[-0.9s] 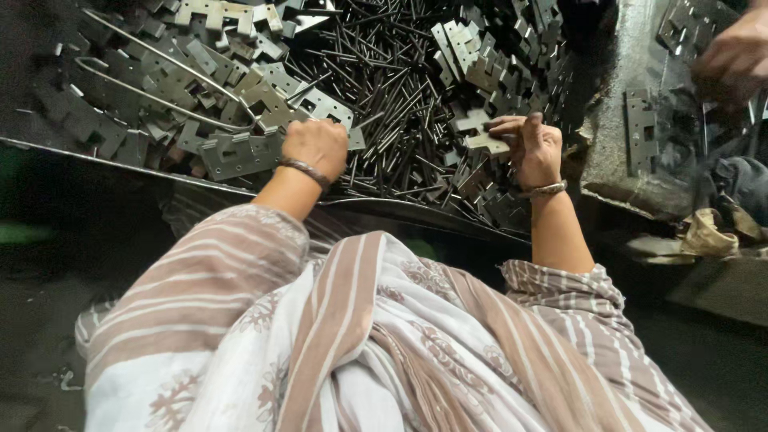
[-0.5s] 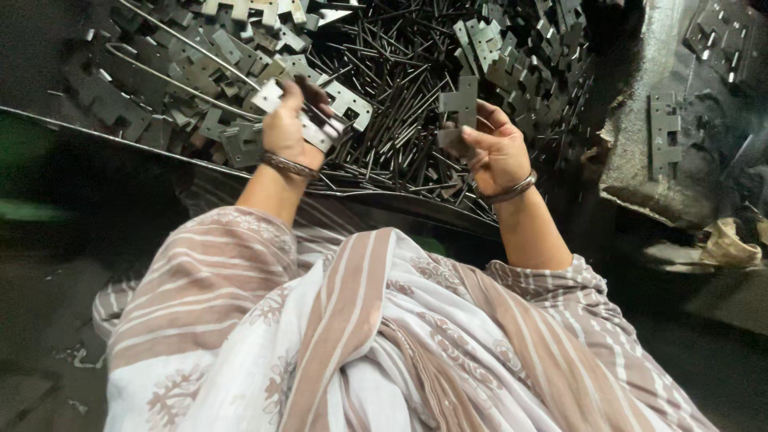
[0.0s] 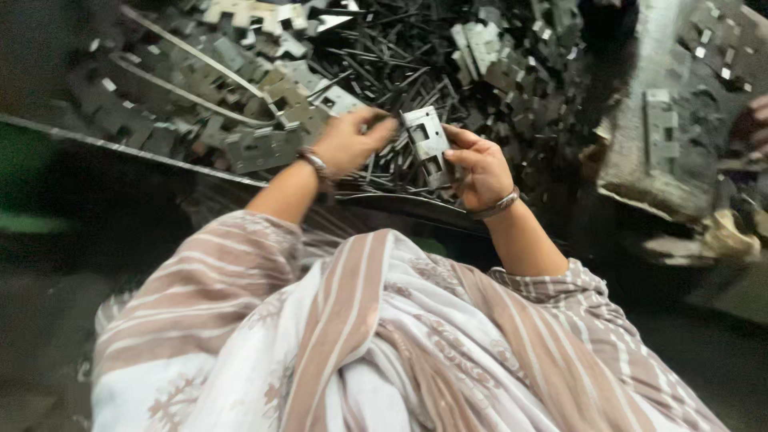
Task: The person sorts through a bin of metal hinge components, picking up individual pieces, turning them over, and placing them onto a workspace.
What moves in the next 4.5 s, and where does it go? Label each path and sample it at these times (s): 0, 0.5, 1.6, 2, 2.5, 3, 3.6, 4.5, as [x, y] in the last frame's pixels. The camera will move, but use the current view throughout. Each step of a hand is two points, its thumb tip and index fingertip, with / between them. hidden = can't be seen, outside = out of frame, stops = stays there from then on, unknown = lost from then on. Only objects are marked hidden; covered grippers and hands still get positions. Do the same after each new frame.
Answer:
notched steel hinge leaf: hidden hidden [351, 134] [371, 134] [375, 139] [363, 162] [368, 157] hidden
notched steel hinge leaf: hidden hidden [454, 130] [494, 131] [455, 153] [444, 153] [390, 141] hidden
left hand: [388, 123]/[370, 107] [313, 116]/[297, 97] [354, 142]/[347, 135] [365, 147]/[363, 133] [362, 147]/[358, 131] [355, 161]/[356, 162] [370, 136]/[389, 133] [368, 131]/[372, 118]
right hand: [442, 153]/[429, 124] [712, 110]/[737, 72] [460, 138]/[453, 130] [507, 115]/[502, 112] [461, 137]/[461, 138] [451, 140]/[453, 139] [409, 159]/[400, 120] [692, 96]/[719, 57]

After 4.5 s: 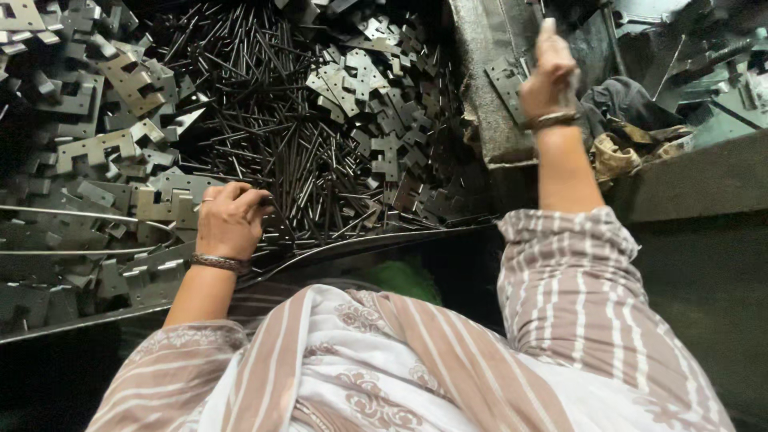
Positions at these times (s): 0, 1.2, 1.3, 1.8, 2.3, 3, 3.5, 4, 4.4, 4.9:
notched steel hinge leaf: hidden [278, 231] [281, 234] [206, 205] [231, 212] hidden hidden hidden hidden hidden
notched steel hinge leaf: hidden [380, 172] [365, 173] [351, 176] hidden hidden hidden hidden hidden hidden
notched steel hinge leaf: hidden hidden hidden hidden hidden [204, 212] [243, 198] [120, 183] [222, 190] [158, 224]
notched steel hinge leaf: hidden hidden hidden hidden hidden hidden [406, 184] [372, 157] [327, 203] [380, 160]
left hand: [266, 208]/[264, 195] [262, 246]/[267, 231] [262, 251]/[271, 238] [236, 208]/[232, 195] [255, 204]/[282, 194] [209, 229]/[172, 214] [247, 212]/[241, 206] [103, 216]/[76, 193] [217, 198]/[212, 189] [170, 195]/[176, 192]
right hand: [546, 60]/[550, 21] [383, 157]/[381, 152] [381, 165]/[378, 156] [352, 169]/[348, 146] [288, 232]/[252, 194] [558, 65]/[554, 26] [407, 169]/[415, 151] [386, 154]/[388, 149] [356, 197]/[350, 186] [376, 129]/[369, 131]

